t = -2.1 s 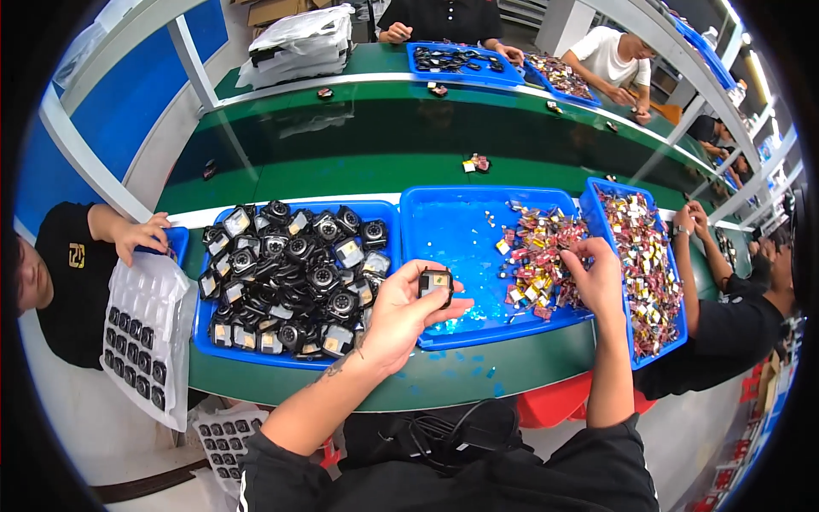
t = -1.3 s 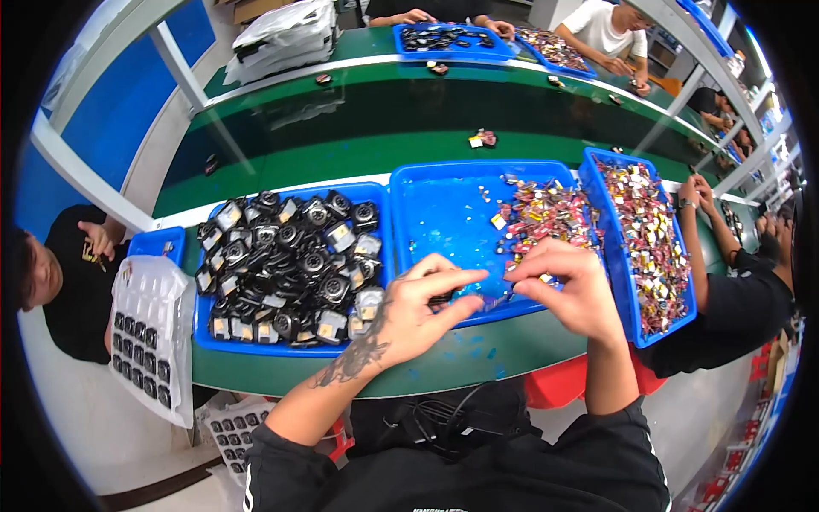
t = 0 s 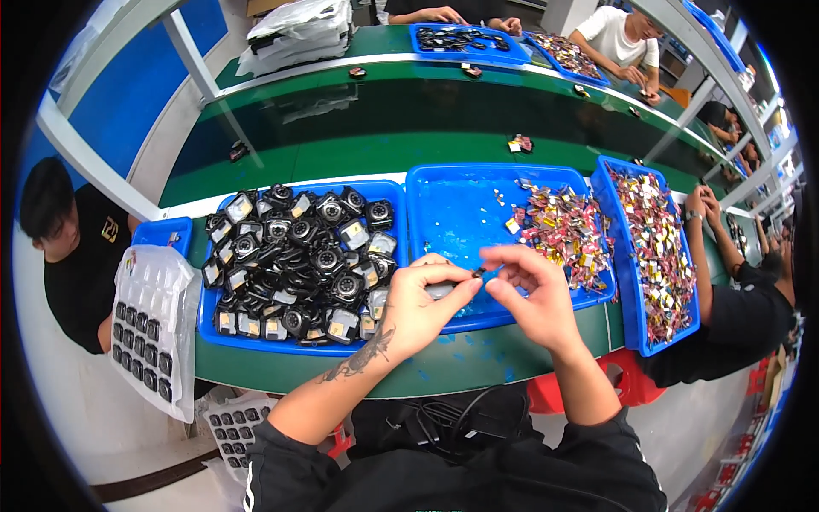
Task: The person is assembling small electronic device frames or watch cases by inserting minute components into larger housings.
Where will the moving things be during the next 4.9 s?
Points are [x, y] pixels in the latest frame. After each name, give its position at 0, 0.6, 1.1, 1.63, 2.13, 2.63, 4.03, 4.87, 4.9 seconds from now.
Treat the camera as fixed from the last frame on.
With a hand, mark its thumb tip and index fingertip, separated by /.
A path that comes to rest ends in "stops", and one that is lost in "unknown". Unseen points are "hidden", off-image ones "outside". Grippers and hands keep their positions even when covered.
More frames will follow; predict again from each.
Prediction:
black watch case: [439, 288] [454, 265] [481, 260] [483, 263] [472, 248] [470, 271] [482, 277] [479, 284] [478, 283]
red circuit board with battery: [479, 273] [466, 301] [482, 299] [484, 304] [483, 282] [488, 293] [493, 301] stops
left hand: [475, 288]/[472, 282] [462, 275]/[460, 240] [474, 285]/[486, 248] [471, 286]/[484, 251] [461, 267]/[466, 227] [465, 290]/[489, 273] [486, 308]/[494, 279] [482, 301]/[475, 255] [481, 300]/[475, 258]
right hand: [491, 285]/[485, 257] [481, 278]/[475, 263] [486, 280]/[491, 272] [484, 277]/[497, 277] [492, 287]/[508, 274] [496, 296]/[498, 288] [499, 295]/[514, 266] [495, 292]/[512, 254] [493, 292]/[510, 254]

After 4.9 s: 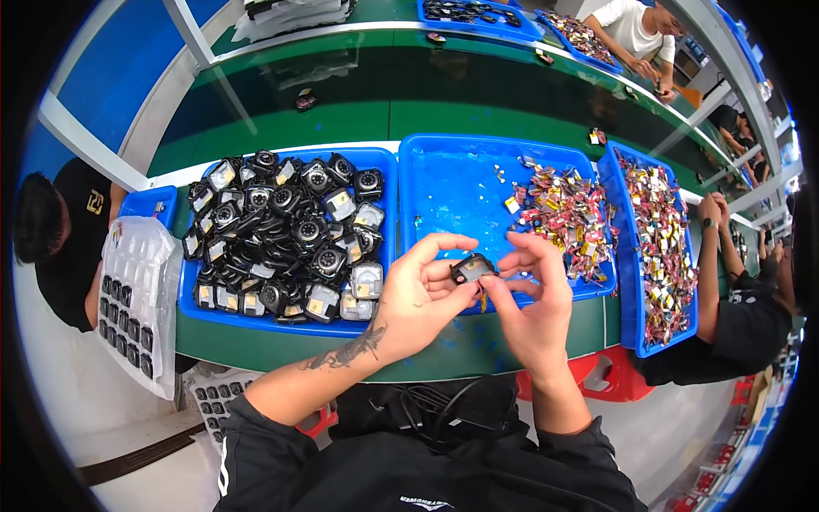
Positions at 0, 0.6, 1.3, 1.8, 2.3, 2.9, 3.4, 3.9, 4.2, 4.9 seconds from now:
black watch case: [472, 269] [436, 252] [542, 115] stops
red circuit board with battery: [482, 294] [451, 274] [547, 118] stops
black watch case: hidden hidden hidden [393, 210] [432, 236] [426, 239] [444, 261] stops
red circuit board with battery: hidden hidden hidden hidden hidden hidden [557, 248] [520, 261] [471, 288] [486, 277]
left hand: [474, 287]/[471, 241] [464, 265]/[457, 238] [483, 330]/[512, 313] [394, 212]/[382, 174] [441, 236]/[440, 221] [442, 235]/[436, 224] [453, 255]/[453, 248] [465, 266]/[476, 247] [478, 277]/[474, 267] [476, 292]/[478, 279]
right hand: [488, 279]/[509, 239] [476, 264]/[483, 226] [394, 165]/[408, 162] [410, 211]/[423, 206] [547, 224]/[551, 218] [517, 263]/[530, 238] [558, 255]/[556, 237] [527, 265]/[530, 264] [489, 275]/[493, 262] [483, 258]/[484, 262]

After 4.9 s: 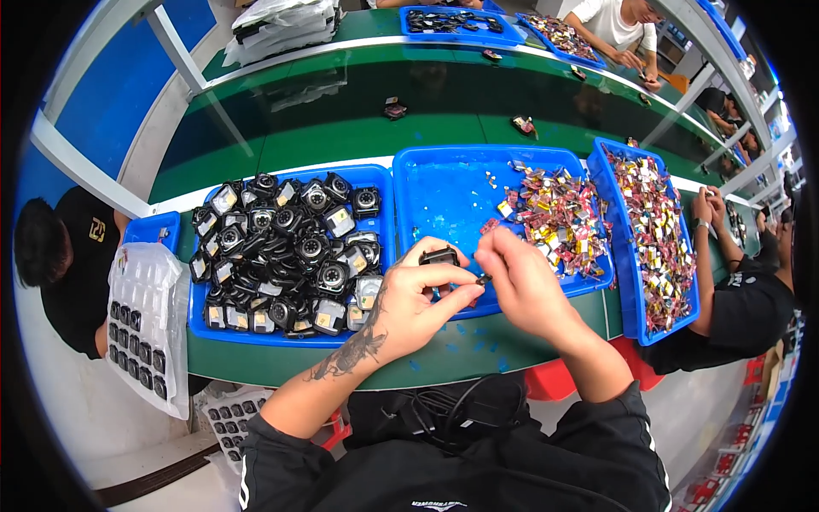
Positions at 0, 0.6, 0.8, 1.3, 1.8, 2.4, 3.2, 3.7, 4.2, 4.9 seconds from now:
black watch case: [439, 262] [443, 247] [458, 251] [470, 251] [470, 254] [477, 270] [467, 269] [466, 279] stops
red circuit board with battery: [482, 280] [463, 264] [460, 294] [474, 287] [475, 292] [475, 304] [485, 294] [482, 299] [485, 298] [468, 294]
left hand: [473, 295]/[475, 283] [440, 255]/[445, 215] [457, 271]/[459, 219] [459, 281]/[464, 237] [458, 282]/[464, 240] [459, 289]/[468, 250] [459, 291]/[483, 270] [468, 299]/[474, 283] [469, 296]/[481, 278] [467, 297]/[472, 255]
right hand: [478, 263]/[479, 265] [483, 269]/[476, 254] [476, 268]/[468, 250] [476, 274]/[478, 262] [478, 273]/[476, 264] [474, 277]/[508, 271] [499, 290]/[498, 280] [499, 288]/[500, 277] [494, 295]/[499, 273] [470, 294]/[475, 277]

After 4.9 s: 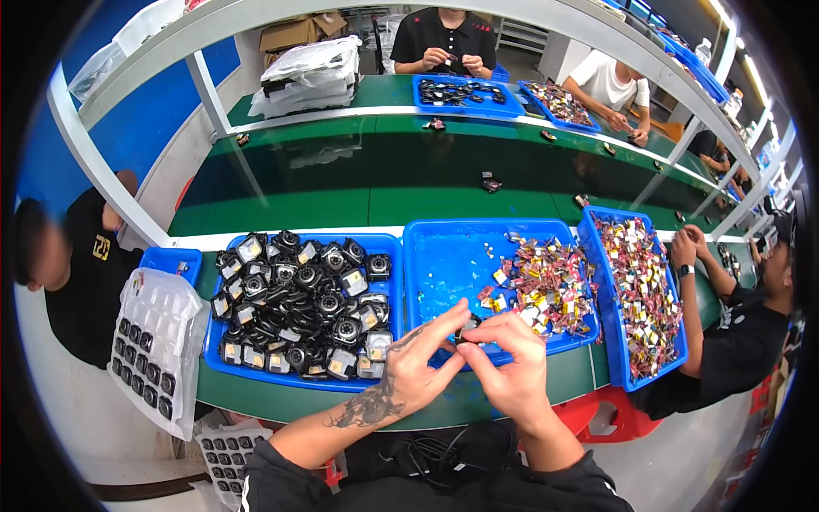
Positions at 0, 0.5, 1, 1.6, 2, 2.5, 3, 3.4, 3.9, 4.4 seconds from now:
black watch case: [466, 333] [457, 321] [416, 285] [416, 294] [425, 315] [450, 315] [448, 318] [442, 320] [442, 329] [427, 321]
red circuit board with battery: [463, 348] [470, 349] [621, 97] hidden hidden hidden hidden hidden hidden hidden
red circuit board with battery: hidden hidden hidden hidden [563, 271] [519, 315] [484, 334] [482, 341] [487, 356] [730, 91]
left hand: [462, 351]/[467, 316] [461, 340]/[438, 292] [409, 299]/[415, 266] [406, 300]/[415, 273] [423, 308]/[428, 288] [478, 346]/[480, 316] [477, 350]/[474, 338] [471, 348]/[473, 335] [471, 353]/[475, 333] [437, 342]/[449, 321]
right hand: [465, 348]/[469, 334] [476, 333]/[481, 328] [638, 60]/[629, 65] [705, 53]/[698, 54] [565, 275]/[566, 264] [543, 320]/[538, 321] [500, 329]/[493, 325] [491, 345]/[489, 333] [504, 362]/[503, 356] [732, 95]/[732, 92]

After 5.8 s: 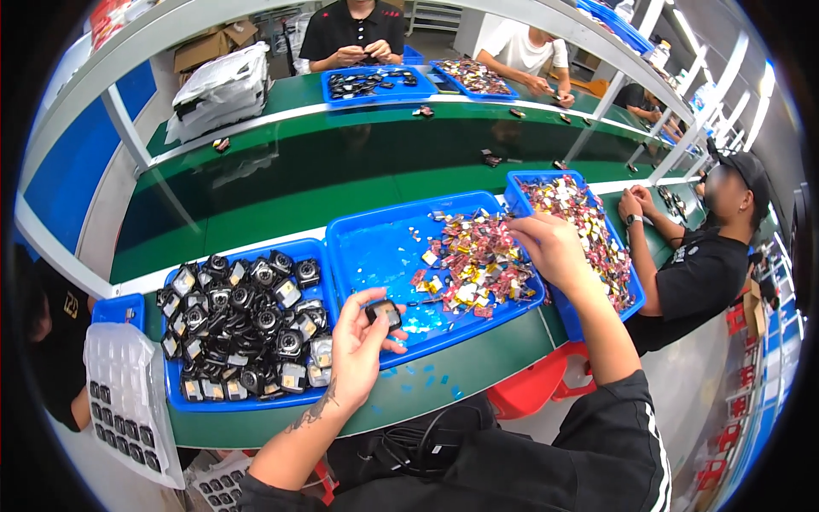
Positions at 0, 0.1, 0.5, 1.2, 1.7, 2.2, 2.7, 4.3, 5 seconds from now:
black watch case: [383, 315] [380, 309] [398, 319] [393, 319] [394, 321] [368, 308] [376, 308] [404, 302] [404, 317]
red circuit board with battery: [508, 228] [500, 260] [436, 327] [437, 334] [432, 333] [401, 309] [414, 313] [418, 335] [433, 336]
left hand: [386, 314]/[385, 292] [391, 312]/[389, 285] [428, 349]/[426, 333] [425, 342]/[423, 331] [426, 345]/[422, 333] [398, 319]/[398, 312] [394, 314]/[396, 289] [395, 317]/[399, 286] [413, 337]/[419, 312]
right hand: [515, 239]/[517, 231] [506, 260]/[502, 251] [439, 333]/[433, 310] [432, 317]/[430, 318] [437, 325]/[437, 330] [422, 295]/[423, 283] [417, 307]/[411, 296] [404, 316]/[420, 288] [437, 323]/[432, 315]

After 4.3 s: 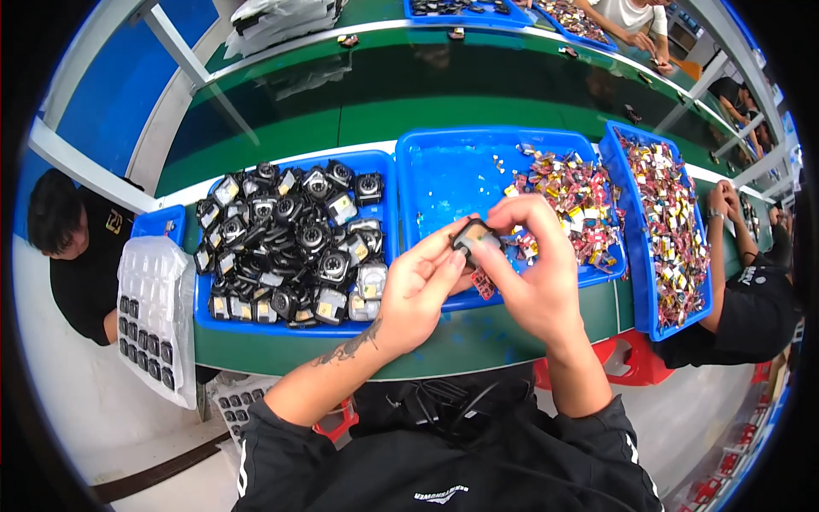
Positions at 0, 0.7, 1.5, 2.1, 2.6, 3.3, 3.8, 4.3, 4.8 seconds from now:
black watch case: [476, 241] [473, 259] [472, 266] [472, 259] [447, 106] [474, 104] stops
red circuit board with battery: [482, 283] [499, 289] [494, 256] [476, 259] [439, 105] [466, 100] stops
black watch case: [340, 207] [340, 207] [340, 207] [340, 207] [340, 207] [342, 207] [310, 194] [448, 211] [454, 206]
left hand: [461, 257]/[472, 221] [477, 285]/[492, 257] [479, 282]/[485, 252] [476, 278]/[459, 220] [480, 315]/[496, 298] unknown
right hand: [473, 257]/[499, 227] [510, 275]/[506, 264] [501, 272]/[520, 245] [489, 270]/[499, 232] [444, 111]/[456, 88] [355, 205]/[371, 192] [344, 181]/[341, 163] [477, 204]/[476, 199] [490, 247]/[492, 229]

